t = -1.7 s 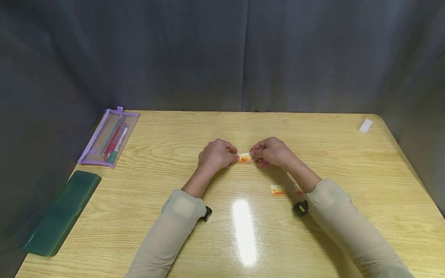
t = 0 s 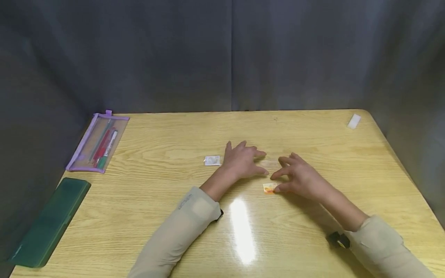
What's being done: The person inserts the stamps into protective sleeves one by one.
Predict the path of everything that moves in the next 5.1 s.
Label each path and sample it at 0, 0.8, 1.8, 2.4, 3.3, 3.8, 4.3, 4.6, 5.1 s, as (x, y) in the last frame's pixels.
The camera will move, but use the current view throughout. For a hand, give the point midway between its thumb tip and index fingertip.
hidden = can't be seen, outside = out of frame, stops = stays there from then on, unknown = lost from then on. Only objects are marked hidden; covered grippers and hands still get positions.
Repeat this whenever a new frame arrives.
yellow-orange stamp: (270, 188) (270, 188) (254, 143) (253, 142) (256, 139) stops
clear plastic sleeve: (266, 164) (268, 166) (241, 145) (238, 141) (241, 139) stops
left hand: (265, 162) (264, 164) (239, 143) (239, 145) (239, 140) stops
right hand: (271, 183) (273, 183) (255, 144) (255, 141) (258, 138) stops

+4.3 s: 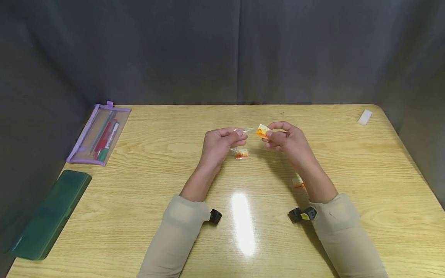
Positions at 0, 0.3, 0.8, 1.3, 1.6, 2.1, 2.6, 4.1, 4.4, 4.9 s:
yellow-orange stamp: (264, 132) (264, 131) (264, 131) (260, 138) (257, 139) stops
clear plastic sleeve: (245, 134) (247, 135) (248, 136) (248, 138) (251, 139) (253, 137) (253, 138) stops
left hand: (243, 133) (244, 133) (244, 133) (246, 134) (248, 136) (247, 134) (249, 136) (252, 140) stops
right hand: (265, 131) (266, 131) (265, 130) (262, 135) (261, 135) (261, 135) (259, 136) (259, 138) (258, 136) (261, 138)

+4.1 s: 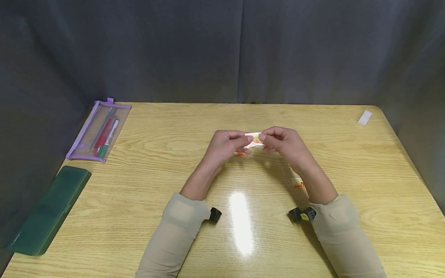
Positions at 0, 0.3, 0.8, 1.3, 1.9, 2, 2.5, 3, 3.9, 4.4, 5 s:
yellow-orange stamp: (254, 140) (255, 141) (257, 139) (261, 142) (264, 142) (265, 143) (263, 145) (263, 149) (265, 151) (265, 151) hidden
clear plastic sleeve: (254, 140) (254, 141) (256, 139) (260, 142) (263, 142) (264, 143) (262, 145) (262, 149) stops
left hand: (252, 138) (252, 139) (250, 140) (252, 141) (254, 141) (255, 143) (253, 145) (253, 145) (265, 137) (274, 142) (289, 155)
right hand: (259, 137) (258, 135) (261, 137) (268, 140) (269, 140) (270, 141) (268, 145) (269, 148) (288, 142) (296, 155) (298, 175)

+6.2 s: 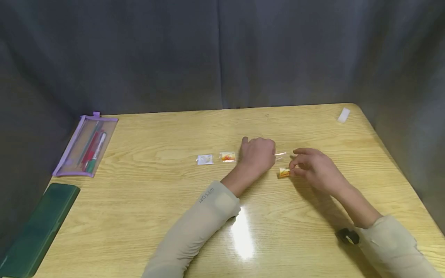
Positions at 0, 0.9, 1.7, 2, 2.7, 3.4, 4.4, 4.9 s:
yellow stamp with red figure: (285, 172) (252, 142) (251, 139) (252, 136) (252, 135) (251, 131) (252, 129) (249, 134)
clear plastic sleeve: (280, 156) (233, 148) (232, 139) (233, 142) (233, 140) (234, 136) stops
left hand: (269, 156) (232, 143) (232, 138) (231, 139) (232, 137) (229, 134) stops
right hand: (288, 169) (252, 140) (252, 133) (253, 134) (254, 133) (253, 132) (254, 132) (253, 136)

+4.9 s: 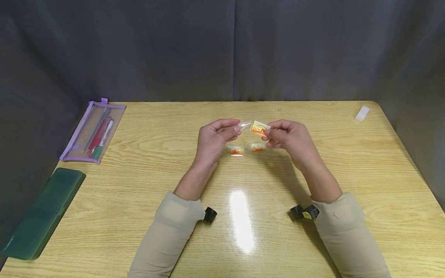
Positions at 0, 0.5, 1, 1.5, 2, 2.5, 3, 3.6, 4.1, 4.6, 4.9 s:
clear plastic sleeve: (243, 127) (243, 129) (245, 130) (242, 131) (243, 130) (244, 134) (245, 135) (245, 136) (246, 138) (250, 137) (250, 135)
left hand: (240, 126) (240, 126) (240, 127) (240, 127) (241, 126) (242, 129) (242, 130) (243, 131) stops

